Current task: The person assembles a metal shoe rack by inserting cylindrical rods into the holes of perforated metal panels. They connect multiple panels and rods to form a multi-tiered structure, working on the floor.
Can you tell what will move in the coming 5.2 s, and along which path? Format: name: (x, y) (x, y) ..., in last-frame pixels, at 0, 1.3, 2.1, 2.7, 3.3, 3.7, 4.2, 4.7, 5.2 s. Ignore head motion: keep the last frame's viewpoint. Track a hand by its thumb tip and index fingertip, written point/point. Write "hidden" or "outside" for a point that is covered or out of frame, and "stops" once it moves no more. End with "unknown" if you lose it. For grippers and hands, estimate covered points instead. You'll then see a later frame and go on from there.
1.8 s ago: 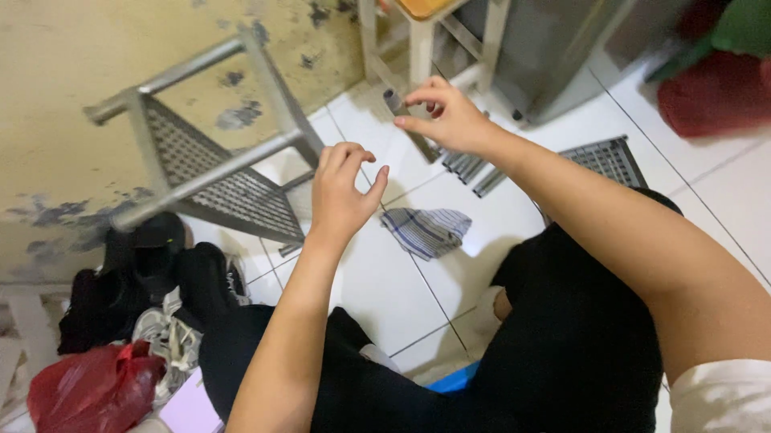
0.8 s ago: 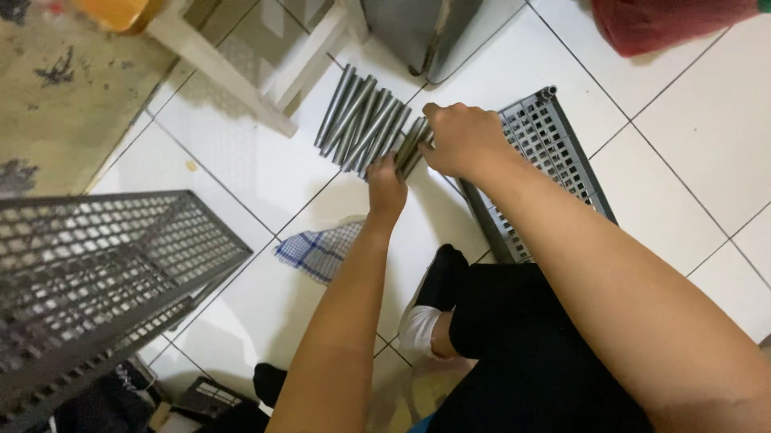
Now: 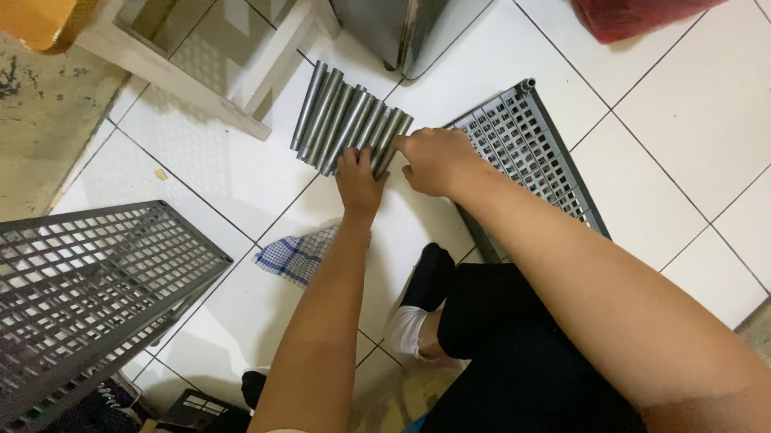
grey perforated shelf panel: (96, 271) (96, 271) outside (17, 297) outside outside (158, 427) (153, 424) (151, 429)
grey perforated shelf panel with rods and feet: (78, 355) (78, 355) outside (191, 406) outside outside outside outside outside
short grey rod: (393, 144) (385, 163) stops
bunch of grey rods: (343, 120) (229, 363) stops
left hand: (384, 176)/(369, 153) outside outside outside outside outside outside outside outside
right hand: (411, 170)/(403, 152) outside outside outside outside outside outside outside outside

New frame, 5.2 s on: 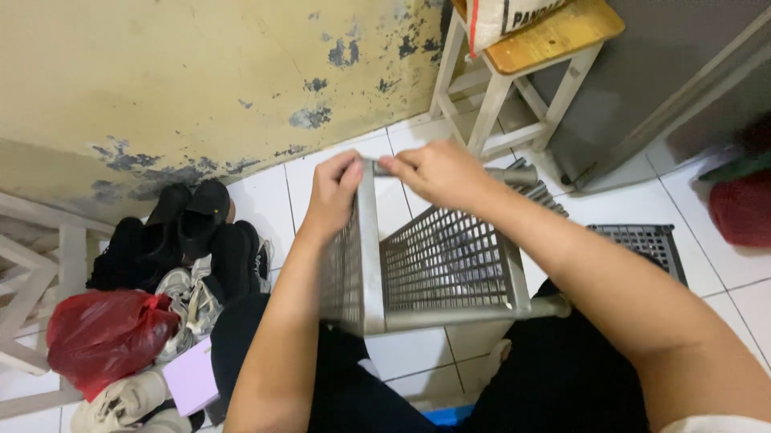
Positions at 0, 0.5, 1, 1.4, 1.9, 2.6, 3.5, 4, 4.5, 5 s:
grey perforated shelf panel: (349, 262) (320, 202) (324, 190) (329, 188) (328, 180) (334, 174) (334, 174) (330, 168) (324, 172) (318, 173)
grey perforated shelf panel with rods and feet: (446, 261) (414, 201) (407, 191) (411, 178) (406, 177) (413, 177) (411, 173) (407, 173) (404, 174) (395, 167)
left hand: (362, 163)/(362, 177) (367, 213)/(350, 172) (370, 245)/(362, 212) (375, 244)/(366, 213) (386, 250)/(381, 218) (376, 242)/(376, 214) (380, 236)/(379, 208) (387, 242)/(384, 212) (373, 238)/(368, 210) (377, 213)/(368, 184)
right hand: (381, 162)/(400, 183) (370, 180)/(397, 177) (382, 229)/(408, 231) (386, 222)/(407, 217) (391, 240)/(418, 237) (398, 236)/(412, 238) (391, 216)/(419, 222) (400, 237)/(419, 237) (407, 228)/(433, 231) (399, 192)/(385, 157)

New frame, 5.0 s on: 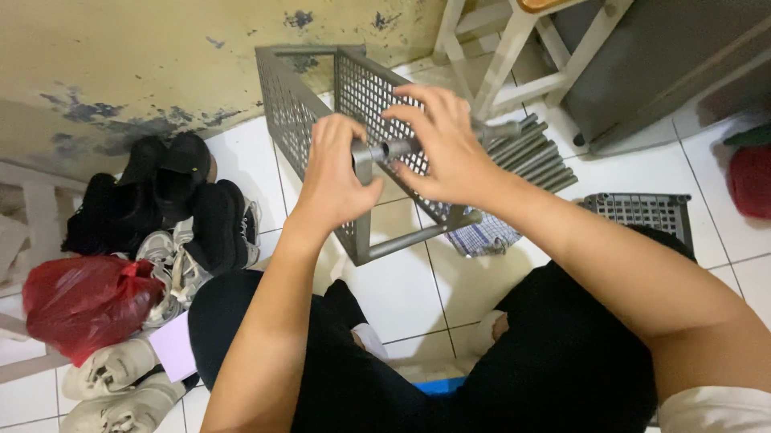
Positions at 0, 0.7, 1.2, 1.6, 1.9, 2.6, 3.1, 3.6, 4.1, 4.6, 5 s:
grey perforated shelf panel: (301, 132) (324, 172) (267, 182) (271, 163) (272, 155) (285, 149) (269, 144) (291, 139) (256, 97) (296, 123) (301, 170)
grey perforated shelf panel with rods and feet: (395, 126) (398, 103) (390, 172) (389, 148) (393, 148) (404, 136) (390, 142) (378, 139) (377, 139) (404, 110) (392, 136)
left hand: (372, 181)/(362, 146) (357, 212)/(309, 117) (358, 212)/(351, 150) (362, 186)/(357, 121) (365, 186)/(358, 124) (368, 184)/(363, 120) (351, 174)/(338, 108) (344, 196)/(286, 126) (291, 134)/(262, 93) (308, 78)/(270, 50) (296, 105)/(252, 64)
right hand: (399, 158)/(384, 115) (394, 213)/(413, 206) (371, 205)/(402, 208) (386, 165)/(388, 158) (392, 163)/(389, 159) (389, 167)/(395, 166) (395, 177)/(418, 180) (408, 128)/(392, 99) (358, 165)/(353, 133) (395, 278)/(368, 246) (398, 278)/(405, 262)

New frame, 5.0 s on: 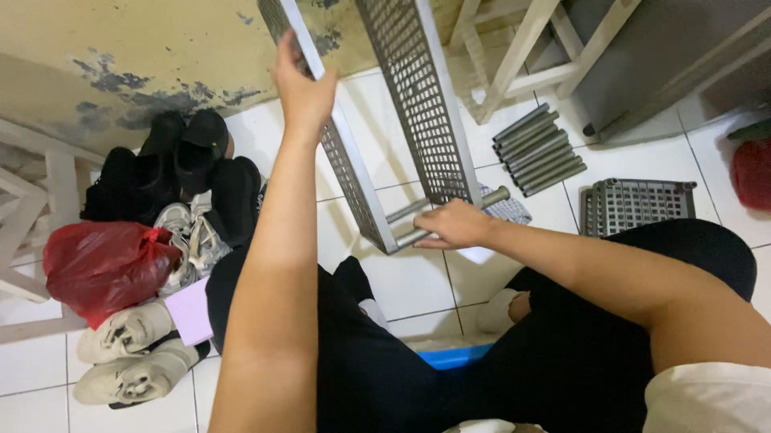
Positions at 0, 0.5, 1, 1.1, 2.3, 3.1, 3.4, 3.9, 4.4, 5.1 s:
grey perforated shelf panel: (331, 132) (325, 115) (339, 111) (344, 107) (340, 106) (340, 139) (341, 146) (340, 153) (326, 148) (306, 161)
grey perforated shelf panel with rods and feet: (419, 102) (412, 124) (431, 124) (434, 123) (424, 117) (419, 104) (414, 84) (412, 70) (403, 72) (399, 50)
left hand: (332, 66)/(293, 25) (412, 196)/(389, 131) (397, 160)/(394, 102) (395, 154)/(391, 99) (387, 164)/(385, 120) (366, 109)/(348, 71) (332, 76)/(303, 45) (383, 168)/(349, 148) (377, 168)/(344, 149) (326, 149)/(281, 143)
right hand: (416, 244)/(422, 230) (405, 166)/(418, 170) (408, 115)/(423, 142) (406, 112)/(428, 131) (398, 124)/(436, 146) (392, 108)/(401, 97) (406, 196)/(416, 175) (391, 154)/(401, 143) (392, 148)/(393, 138) (400, 128)/(400, 119)

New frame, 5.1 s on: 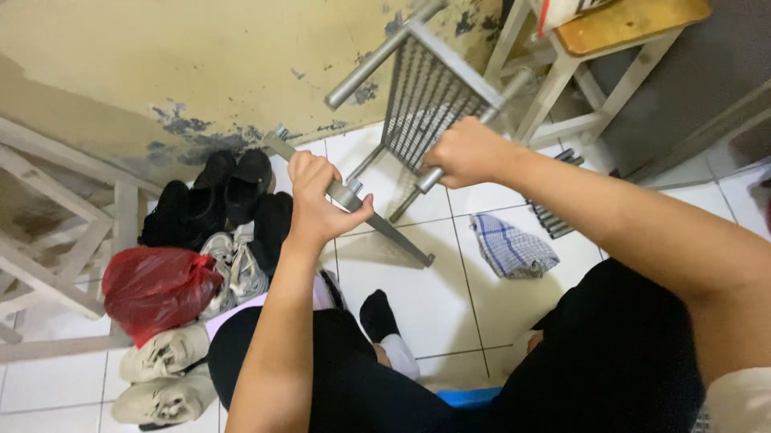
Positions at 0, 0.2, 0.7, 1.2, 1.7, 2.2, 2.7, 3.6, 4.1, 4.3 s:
grey perforated shelf panel: (355, 204) (359, 209) (376, 222) (416, 220) (591, 165) outside outside (751, 346) (715, 309) (715, 309)
grey perforated shelf panel with rods and feet: (431, 102) (419, 94) (383, 101) (379, 107) stops
left hand: (373, 195)/(335, 188) (378, 192)/(340, 185) (386, 193)/(338, 175) (435, 185)/(386, 175) (551, 167)/(557, 118) outside outside (668, 282)/(680, 263) (716, 184)/(712, 161) (548, 154)/(551, 143)
right hand: (436, 174)/(436, 167) (422, 154)/(418, 144) (410, 128)/(389, 97) (436, 212)/(429, 194) (622, 183)/(616, 156) outside outside (683, 292)/(686, 278) (700, 209)/(697, 194) (568, 190)/(566, 173)

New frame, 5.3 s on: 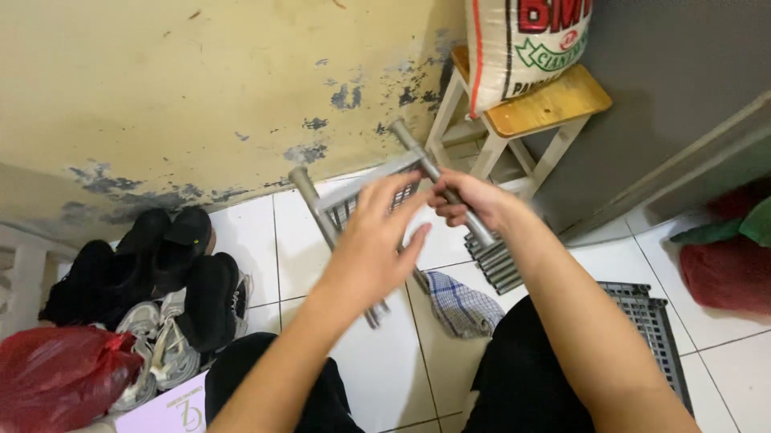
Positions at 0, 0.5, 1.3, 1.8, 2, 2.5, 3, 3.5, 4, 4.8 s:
grey perforated shelf panel with rods and feet: (379, 216) (370, 289) (345, 307) (346, 274) (345, 263) (310, 245) (308, 226) (301, 216) (294, 219) (295, 224)
left hand: (428, 230)/(435, 195) (371, 235)/(358, 188) (351, 213)/(345, 231) (349, 213)/(339, 209) (362, 219)/(307, 191) (365, 228)/(351, 249) (361, 234)/(346, 254) (356, 236)/(343, 261) (353, 244)/(335, 264) (346, 229)/(328, 250)
right hand: (431, 189)/(425, 177) (412, 230)/(414, 242) (390, 252)/(422, 261) (387, 250)/(414, 245) (387, 250)/(412, 247) (381, 277)/(389, 276) (368, 296)/(404, 303) (366, 286)/(396, 309) (355, 301)/(393, 311) (357, 277)/(395, 285)

